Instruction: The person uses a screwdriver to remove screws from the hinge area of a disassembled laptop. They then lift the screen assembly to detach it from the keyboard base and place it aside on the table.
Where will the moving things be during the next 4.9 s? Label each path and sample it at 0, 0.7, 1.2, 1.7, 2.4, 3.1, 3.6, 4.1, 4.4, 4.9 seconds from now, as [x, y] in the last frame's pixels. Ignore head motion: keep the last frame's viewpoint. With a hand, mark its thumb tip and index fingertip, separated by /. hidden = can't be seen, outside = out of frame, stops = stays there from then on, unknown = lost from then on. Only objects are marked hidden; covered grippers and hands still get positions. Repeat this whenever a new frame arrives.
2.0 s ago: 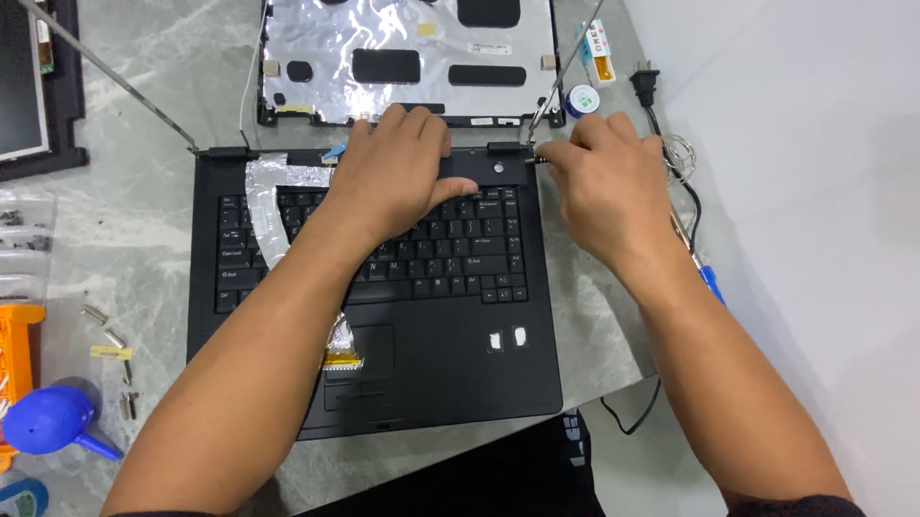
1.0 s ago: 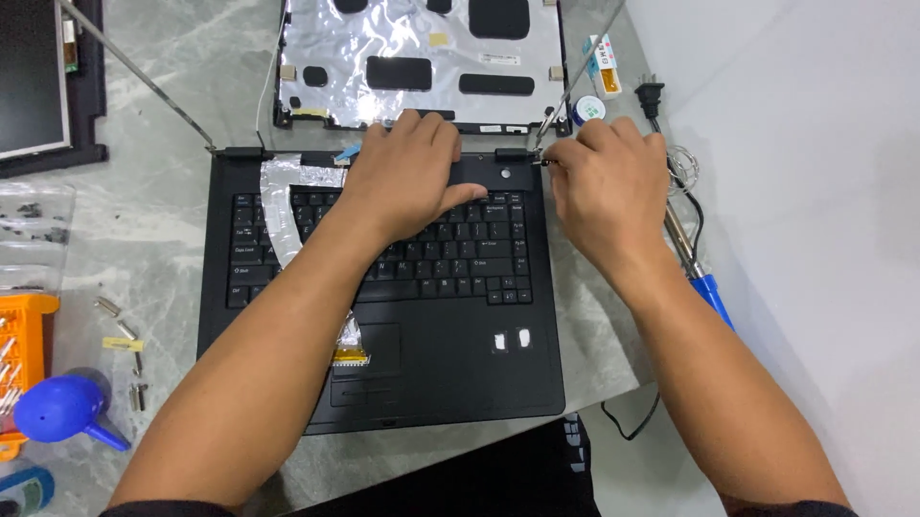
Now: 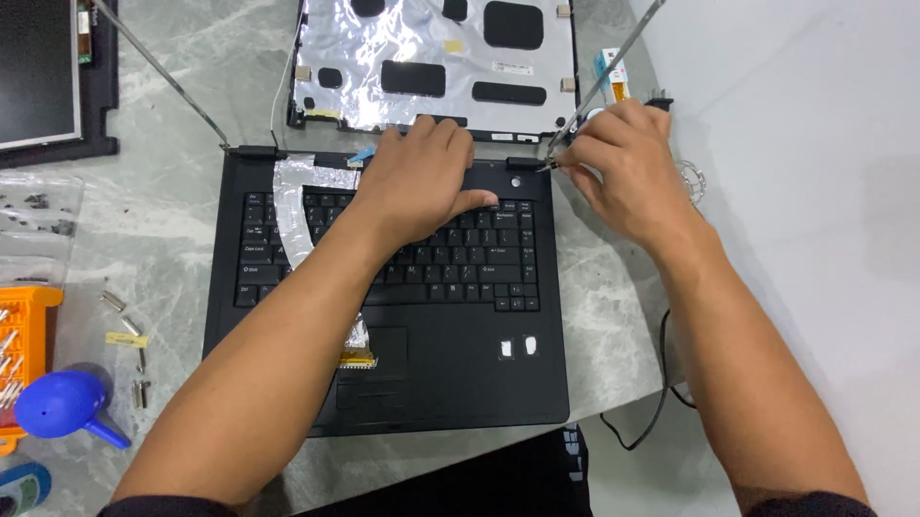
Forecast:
orange and black screwdriver: [558, 164] [582, 155] [584, 157] [532, 66] [490, 142] [584, 172] [581, 191] [556, 177] [540, 186] [541, 186]
left hand: [489, 195]/[461, 167] [491, 194]/[462, 168] [487, 198]/[459, 169] [483, 198]/[452, 161] [483, 196]/[453, 146] [484, 196]/[456, 162] [505, 198]/[495, 160] [501, 177]/[488, 178] stops
right hand: [566, 169]/[568, 166] [563, 170]/[557, 165] [567, 170]/[564, 154] [526, 131]/[503, 145] [503, 147]/[498, 151] [540, 167]/[555, 156] [533, 170]/[543, 162] [547, 180]/[537, 161] [527, 189]/[516, 167] [529, 186]/[523, 167]

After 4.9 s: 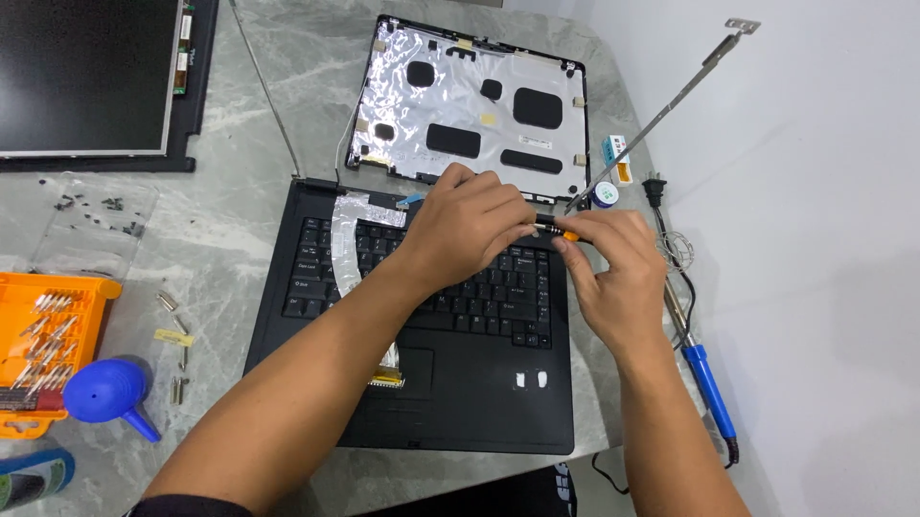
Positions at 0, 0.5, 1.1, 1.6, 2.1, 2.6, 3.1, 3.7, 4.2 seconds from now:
orange and black screwdriver: [571, 236] [564, 234] [557, 142] [554, 140] [550, 135] [558, 134] [520, 218] [549, 143] [454, 199]
left hand: [535, 225]/[524, 226] [532, 230]/[524, 225] [493, 245]/[479, 217] [510, 249]/[481, 208] [506, 247]/[478, 211] [511, 247]/[478, 209] [508, 247]/[478, 214] [465, 248]/[436, 199] [454, 244]/[428, 203]
right hand: [560, 235]/[558, 219] [559, 233]/[557, 217] [544, 199]/[527, 202] [540, 200]/[528, 201] [542, 204]/[525, 213] [544, 197]/[524, 210] [535, 207]/[527, 212] [514, 218]/[502, 211] [457, 206]/[460, 204]

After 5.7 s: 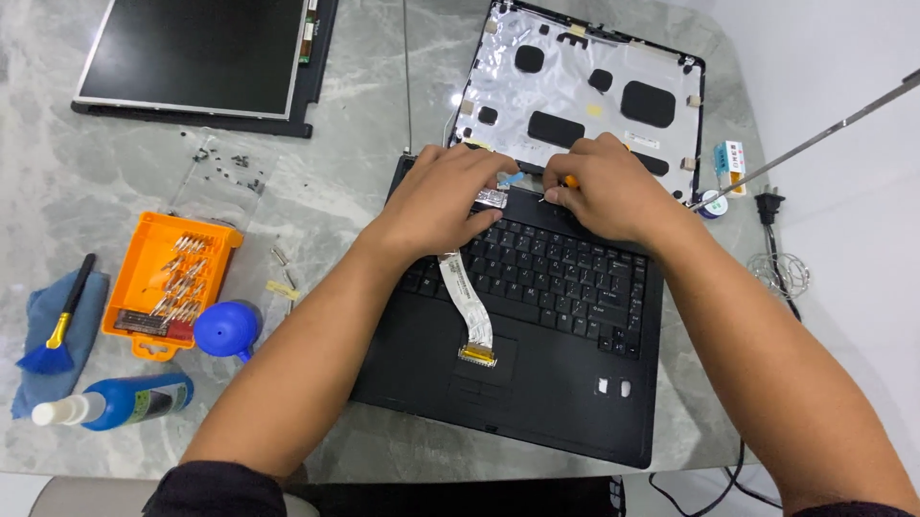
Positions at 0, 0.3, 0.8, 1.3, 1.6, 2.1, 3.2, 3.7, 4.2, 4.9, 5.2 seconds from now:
orange and black screwdriver: [569, 181] [564, 184] [560, 183] [535, 171] [528, 170] [556, 142] [485, 131] [509, 118] [484, 159] stops
silver foil ribbon cable: [451, 267] [451, 267] [451, 267] [448, 262] [394, 251] [383, 240] [385, 246] [357, 260] [365, 261] [399, 284] [400, 290]
left hand: [492, 216]/[511, 171] [493, 218]/[514, 170] [497, 220]/[510, 169] [465, 192]/[494, 142] [453, 180]/[463, 142] [433, 153]/[424, 156] [429, 158]/[415, 157] [403, 163]/[409, 165] [402, 175]/[419, 165] [414, 211]/[445, 168] [420, 220]/[467, 159]
right hand: [550, 194]/[557, 194] [541, 194]/[544, 194] [536, 193]/[538, 192] [516, 184]/[520, 178] [506, 184]/[510, 178] [484, 181]/[482, 179] [454, 176]/[456, 168] [466, 178]/[469, 172] [475, 176]/[466, 175] [462, 187]/[466, 183] [469, 182]/[471, 176]

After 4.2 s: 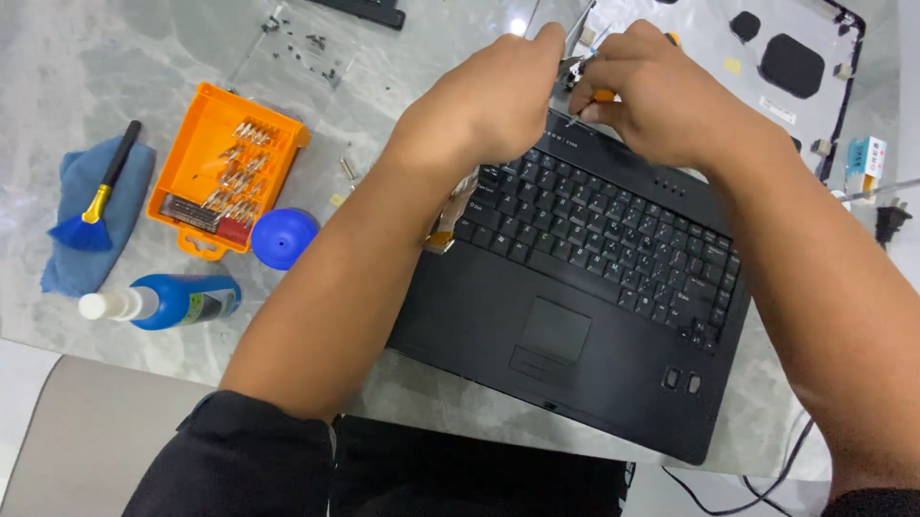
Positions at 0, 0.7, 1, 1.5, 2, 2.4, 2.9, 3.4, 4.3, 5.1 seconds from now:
orange and black screwdriver: [604, 96] [599, 98] [624, 99] [683, 108] [730, 120] [780, 121] [789, 153] [896, 107] [886, 123] outside
silver foil ribbon cable: [463, 194] [481, 225] [482, 233] [490, 233] [522, 235] [492, 254] [527, 243] [567, 229] stops
left hand: [515, 96]/[537, 88] [507, 144]/[555, 98] [511, 155]/[584, 92] [503, 155]/[558, 122] [583, 180]/[607, 121] [580, 169]/[593, 145] [608, 186]/[613, 152] [605, 177]/[607, 149] [602, 174]/[607, 147] [628, 185]/[639, 149]
right hand: [586, 116]/[576, 113] [573, 126]/[577, 122] [579, 121]/[583, 114] [606, 144]/[611, 131] [626, 135]/[623, 130] [653, 158]/[657, 153] [669, 173]/[675, 171] [707, 174]/[719, 168] [720, 194]/[736, 210] [780, 322]/[776, 319]

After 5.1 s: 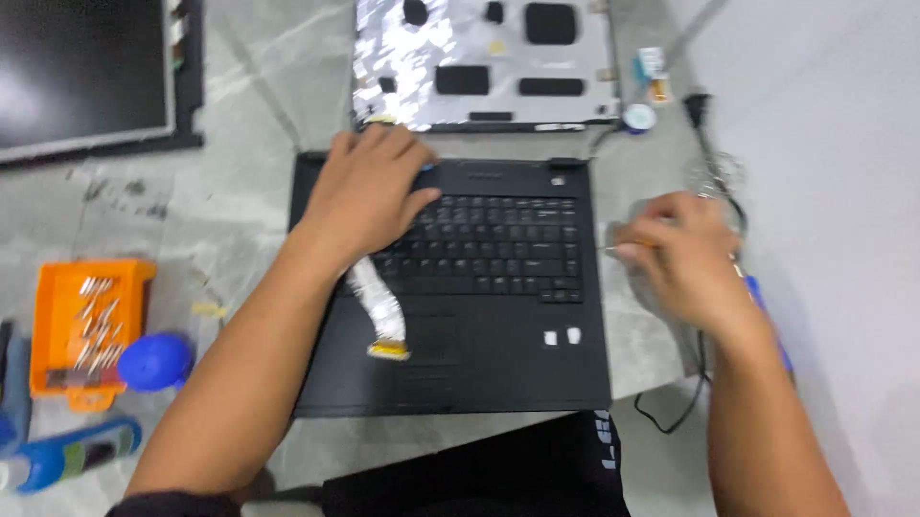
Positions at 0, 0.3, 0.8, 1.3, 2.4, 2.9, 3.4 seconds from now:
orange and black screwdriver: [644, 247] [705, 272] [873, 380] stops
left hand: [432, 193]/[428, 160] [460, 202]/[455, 165] [579, 189]/[574, 172] [583, 179]/[576, 175] [584, 214]/[587, 166] [575, 212]/[594, 168] [557, 209]/[585, 160]
right hand: [620, 250]/[620, 248] [612, 262]/[615, 245] [595, 173]/[600, 162] [600, 170]/[598, 166] [596, 226]/[602, 162] [601, 206]/[608, 148] [597, 221]/[607, 148]

